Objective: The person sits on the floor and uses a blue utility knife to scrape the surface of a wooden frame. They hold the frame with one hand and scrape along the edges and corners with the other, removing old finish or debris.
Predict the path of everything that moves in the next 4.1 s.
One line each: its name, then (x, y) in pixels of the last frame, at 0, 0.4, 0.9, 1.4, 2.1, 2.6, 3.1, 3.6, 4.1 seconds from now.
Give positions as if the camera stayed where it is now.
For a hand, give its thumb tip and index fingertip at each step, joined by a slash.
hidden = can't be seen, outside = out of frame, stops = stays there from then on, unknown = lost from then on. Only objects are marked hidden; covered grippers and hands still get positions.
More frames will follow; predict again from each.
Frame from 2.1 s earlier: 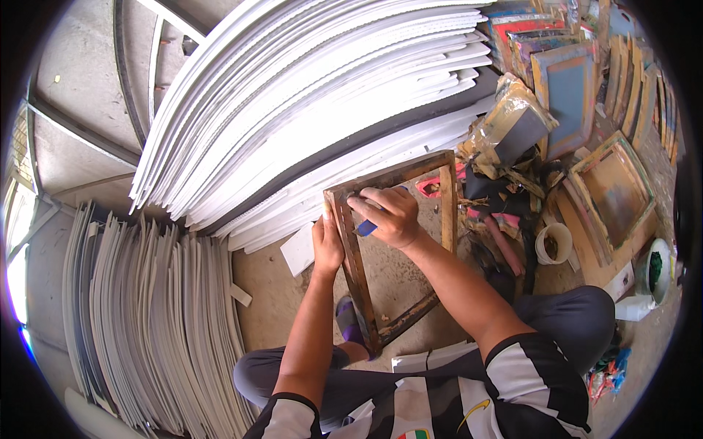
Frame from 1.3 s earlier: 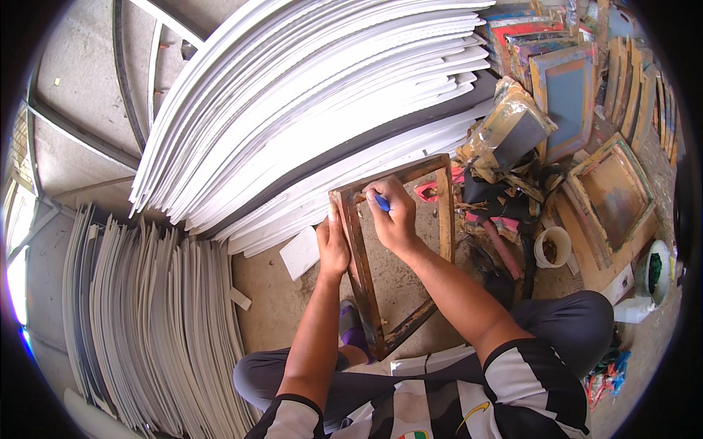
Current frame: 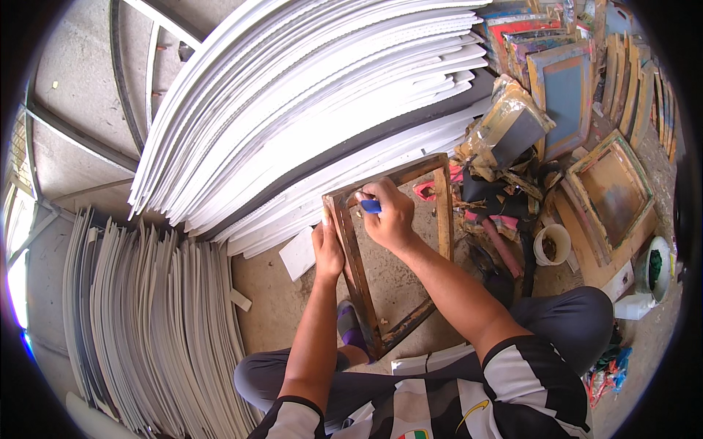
wooden frame: (393, 252) (391, 252) (389, 251) (386, 251) (387, 250) (387, 249) (379, 253) stops
blue utility knife: (371, 205) (384, 199) (368, 220) (385, 206) (365, 218) (398, 178) (463, 159) (458, 164) (409, 172)
left hand: (323, 215)/(345, 218) (322, 215)/(341, 214) (317, 220)/(337, 218) (312, 225)/(330, 228) (314, 223)/(333, 226) (312, 223)/(331, 224) (297, 234)/(317, 241) (299, 233)/(320, 239) (302, 230)/(326, 235)
right hand: (361, 193)/(367, 194) (364, 195)/(370, 189) (359, 207)/(362, 195) (368, 195)/(374, 186) (359, 204)/(359, 200) (391, 175)/(397, 174) (454, 156)/(456, 157) (453, 172)/(463, 159) (404, 171)/(410, 169)

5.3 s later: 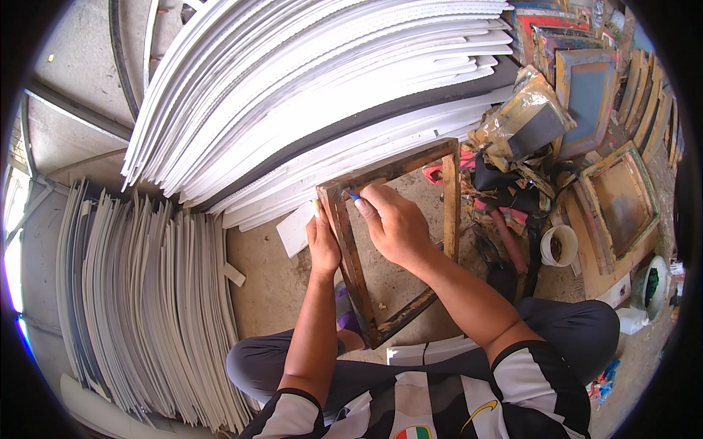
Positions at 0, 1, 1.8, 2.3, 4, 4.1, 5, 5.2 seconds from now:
wooden frame: (393, 239) (398, 239) (400, 241) (403, 242) (392, 231) (391, 232) (363, 205) (362, 200)
blue utility knife: (355, 198) (366, 209) (380, 185) (387, 188) (443, 202) (440, 203) (393, 190) (390, 183)
left hand: (317, 210)/(340, 212) (322, 209)/(345, 213) (328, 201)/(353, 205) (334, 192)/(358, 197) (321, 223)/(330, 219) (318, 224)/(327, 218) (264, 228)/(280, 213) (339, 215)/(318, 192)
right hand: (361, 200)/(367, 200) (361, 193)/(356, 189) (367, 183)/(373, 185) (367, 177)/(373, 177) (453, 166)/(451, 171) (448, 167)/(444, 172) (368, 186)/(374, 188) (369, 177)/(372, 177)

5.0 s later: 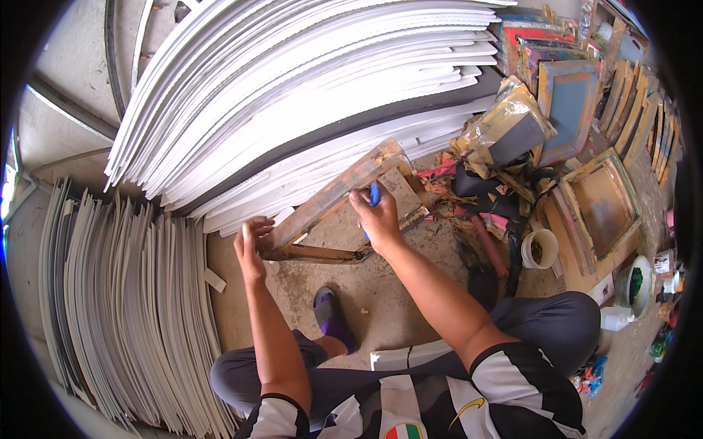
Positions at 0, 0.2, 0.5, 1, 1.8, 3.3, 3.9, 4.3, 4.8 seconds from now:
wooden frame: (345, 211) (344, 206) (342, 206) (328, 219) (325, 222) (319, 223) (322, 223) stops
blue utility knife: (375, 195) (372, 189) (370, 196) (343, 195) (333, 201) (324, 207) (322, 195) (321, 219) (361, 191)
left hand: (246, 233)/(262, 219) (321, 220)/(300, 197) (312, 214)/(292, 202) (302, 209)/(285, 208) (305, 207)/(288, 210) (309, 214)/(289, 218) (309, 213)/(289, 216) (296, 208)/(286, 215) (308, 213)/(289, 210)
right hand: (350, 192)/(356, 193) (352, 183)/(353, 183) (360, 203)/(370, 192) (347, 200)/(346, 189) (350, 220)/(338, 194) (331, 194)/(326, 193) (335, 196)/(332, 192) (321, 215)/(325, 214) (342, 189)/(347, 190)

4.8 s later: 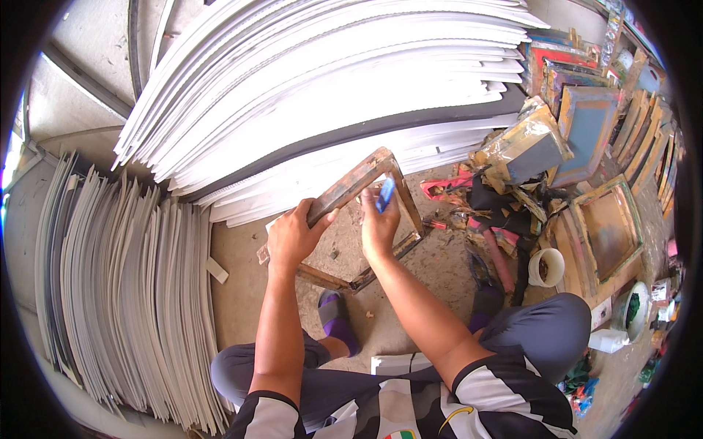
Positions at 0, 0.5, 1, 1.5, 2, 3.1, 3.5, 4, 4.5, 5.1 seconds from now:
wooden frame: (347, 222) (355, 224) (362, 219) (355, 224) (354, 230) (352, 234) (351, 236) (354, 238) stops
blue utility knife: (384, 195) (410, 182) (404, 173) (369, 185) (347, 189) (345, 192) (340, 198) (336, 199) (339, 197) (366, 188)
left hand: (330, 212)/(310, 207) (328, 227)/(304, 216) (330, 196)/(320, 181) (299, 165)/(310, 189) (295, 164)/(310, 192) (290, 167)/(307, 194) (288, 170)/(306, 194) (291, 171)/(309, 199) (293, 174)/(312, 201) (291, 169)/(309, 194)
right hand: (366, 191)/(370, 193) (392, 179)/(400, 171) (376, 177)/(390, 168) (358, 193)/(368, 181) (351, 200)/(351, 182) (347, 204)/(348, 191) (346, 208)/(346, 197) (336, 192)/(332, 176) (343, 187)/(339, 186) (362, 187)/(367, 189)

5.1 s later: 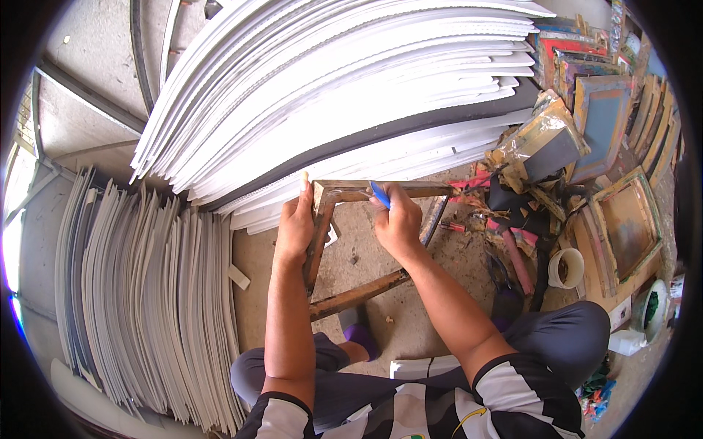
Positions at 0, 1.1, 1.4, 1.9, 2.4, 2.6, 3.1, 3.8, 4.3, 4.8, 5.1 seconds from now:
wooden frame: (371, 241) (378, 245) (372, 246) (381, 243) (384, 242) (384, 242) (385, 240) (375, 240) (381, 242) stops
blue utility knife: (380, 195) (399, 194) (437, 172) (375, 203) (364, 178) (373, 173) (385, 187) (330, 200) (384, 187) (360, 175) (350, 175)
left hand: (303, 180)/(324, 203) (314, 184)/(331, 206) (310, 184)/(328, 208) (323, 179)/(340, 204) (326, 172)/(340, 208) (328, 173)/(339, 210) (330, 167)/(342, 206) (322, 162)/(339, 196) (324, 163)/(341, 195) (326, 166)/(341, 198) (330, 161)/(343, 198)
right hand: (376, 195)/(381, 196) (392, 182)/(390, 181) (430, 171)/(435, 159) (361, 190)/(366, 190) (368, 181)/(373, 182) (367, 177)/(373, 186) (367, 182)/(374, 176) (336, 197)/(341, 201) (368, 181)/(375, 175) (359, 175)/(366, 177) (353, 182)/(360, 184)

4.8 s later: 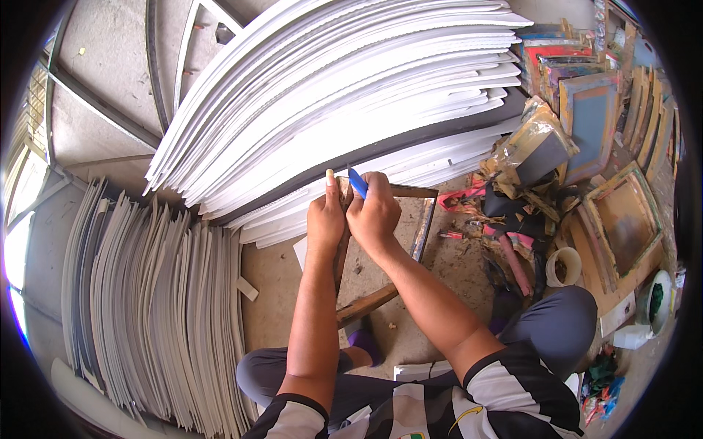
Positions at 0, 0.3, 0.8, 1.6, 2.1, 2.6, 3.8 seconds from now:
wooden frame: (380, 246) (381, 245) (381, 239) (395, 264) (405, 261) (393, 261) (389, 266)
blue utility knife: (358, 183) (350, 184) (404, 171) (393, 191) (431, 146) (419, 181) (407, 194)
left hand: (328, 177)/(343, 206) (331, 172)/(345, 206) (331, 177)/(349, 197) (378, 193)/(390, 196) (392, 190)/(405, 192) (372, 199)/(387, 194) (367, 206)/(380, 192)
right hand: (357, 183)/(363, 185) (352, 190)/(359, 192) (392, 174)/(402, 168) (394, 191)/(394, 183) (429, 151)/(428, 139) (414, 186)/(417, 183) (406, 192)/(406, 185)

